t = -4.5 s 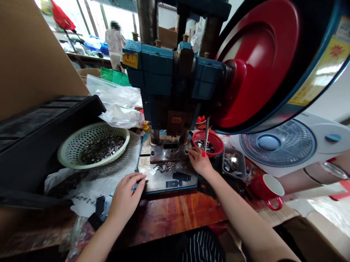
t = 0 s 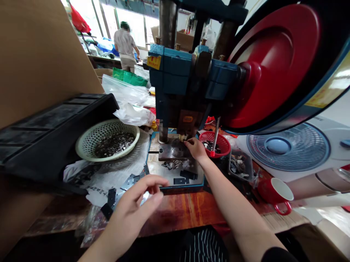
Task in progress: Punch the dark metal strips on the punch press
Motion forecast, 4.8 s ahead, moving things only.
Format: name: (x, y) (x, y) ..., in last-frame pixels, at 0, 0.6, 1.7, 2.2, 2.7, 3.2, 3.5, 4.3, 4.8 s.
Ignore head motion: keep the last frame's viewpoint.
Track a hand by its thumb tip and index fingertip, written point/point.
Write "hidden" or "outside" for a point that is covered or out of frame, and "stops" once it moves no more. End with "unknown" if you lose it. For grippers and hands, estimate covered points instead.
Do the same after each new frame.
dark metal strip: (180, 181) (179, 181) (180, 183) (169, 169) (175, 167) (177, 143) (177, 141) (179, 144) (179, 144)
left hand: (159, 193)/(163, 186) (177, 182)/(176, 179) (174, 187)/(177, 182) (165, 172)/(165, 165) (172, 174)/(169, 161) (176, 144)/(176, 144) (175, 141)/(175, 140) (167, 166)/(168, 163) (172, 173)/(172, 164)
right hand: (186, 141)/(187, 142) (190, 164)/(188, 163) (179, 150)/(178, 145) (185, 157)/(181, 158) (177, 171)/(175, 170) (184, 144)/(181, 143) (182, 142)/(180, 141) (197, 161)/(194, 160) (197, 170)/(194, 165)

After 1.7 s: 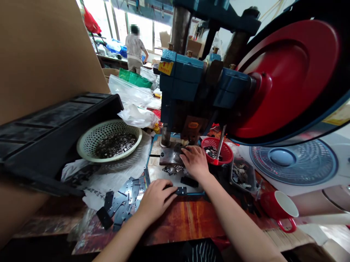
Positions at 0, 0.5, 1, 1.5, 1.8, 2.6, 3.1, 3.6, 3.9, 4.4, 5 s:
dark metal strip: (180, 191) (170, 175) (176, 174) (180, 149) (179, 146) (182, 149) stops
left hand: (174, 195)/(177, 189) (167, 178)/(167, 170) (173, 180)/(171, 167) (179, 149)/(179, 149) (178, 146)/(177, 145) (168, 171)/(170, 168) (172, 179)/(174, 169) (170, 193)/(174, 182) stops
right hand: (182, 156)/(181, 150) (187, 164)/(183, 164) (179, 178)/(176, 177) (186, 150)/(183, 149) (184, 147)/(183, 146) (199, 168)/(196, 167) (198, 178)/(195, 172) (197, 181)/(195, 173) (199, 181)/(197, 172) (202, 183)/(200, 175) (200, 183)/(197, 175)

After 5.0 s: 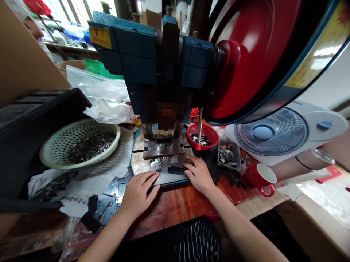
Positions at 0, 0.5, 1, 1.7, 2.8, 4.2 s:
left hand: (156, 186)/(159, 174) (154, 189)/(158, 179) (145, 177)/(148, 169) (152, 146)/(152, 144) (159, 138)/(161, 137) (115, 178)/(116, 174)
right hand: (187, 170)/(183, 164) (190, 175)/(187, 167) (188, 177)/(184, 176) (164, 142)/(162, 142) (162, 145)/(161, 140) (183, 134)/(184, 138)

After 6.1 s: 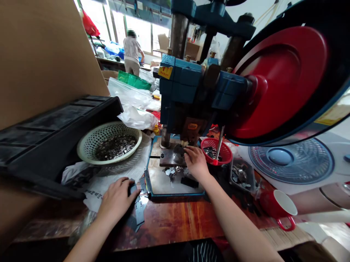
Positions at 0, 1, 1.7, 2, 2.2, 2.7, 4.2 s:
dark metal strip: (132, 188) (131, 186) (167, 182) (171, 183) (173, 182) (177, 167) (181, 149)
left hand: (138, 188)/(133, 183) (134, 183)/(131, 179) (162, 179)/(161, 171) (170, 183)/(171, 182) (169, 183)/(171, 180) (177, 169)/(176, 163) (169, 196)/(175, 190)
right hand: (186, 154)/(183, 150) (187, 158)/(185, 154) (174, 180)/(166, 173) (174, 183)/(172, 184) (176, 179)/(179, 185) (183, 167)/(181, 162) (203, 182)/(199, 176)

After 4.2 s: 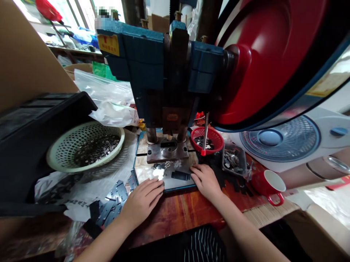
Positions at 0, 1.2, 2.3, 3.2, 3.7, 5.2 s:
left hand: (158, 194)/(165, 187) (154, 174)/(156, 169) (164, 142)/(166, 141) (163, 144)/(164, 141) (163, 141)/(164, 142) (141, 164)/(142, 161)
right hand: (194, 175)/(190, 169) (174, 144)/(173, 145) (173, 146)/(170, 142) (172, 147)/(169, 142) (171, 146)/(168, 143) (205, 152)/(198, 153)

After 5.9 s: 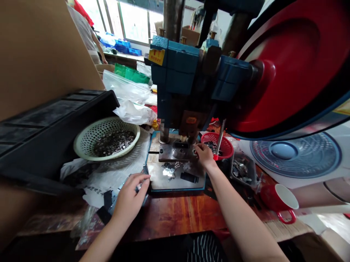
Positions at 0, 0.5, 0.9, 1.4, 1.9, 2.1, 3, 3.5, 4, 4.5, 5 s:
dark metal strip: (189, 178) (189, 178) (189, 178) (189, 178) (188, 177) (188, 176) (181, 152) (179, 142) (180, 142) (182, 144) (181, 145)
left hand: (149, 180)/(150, 177) (170, 171)/(170, 172) (174, 155)/(174, 156) (182, 149)/(182, 146) (178, 156)/(180, 148) (177, 171)/(180, 166) (176, 153)/(178, 151) (177, 143)/(180, 141) (176, 144)/(182, 140) (176, 142)/(179, 138) (165, 166)/(167, 161)
right hand: (194, 143)/(192, 146) (199, 141)/(199, 142) (207, 154)/(208, 150) (201, 163)/(196, 161) (192, 180)/(189, 176) (191, 180)/(190, 179) (186, 153)/(183, 151) (183, 144)/(181, 141) (182, 144)/(180, 141) (188, 147)/(186, 146) (190, 187)/(188, 177)

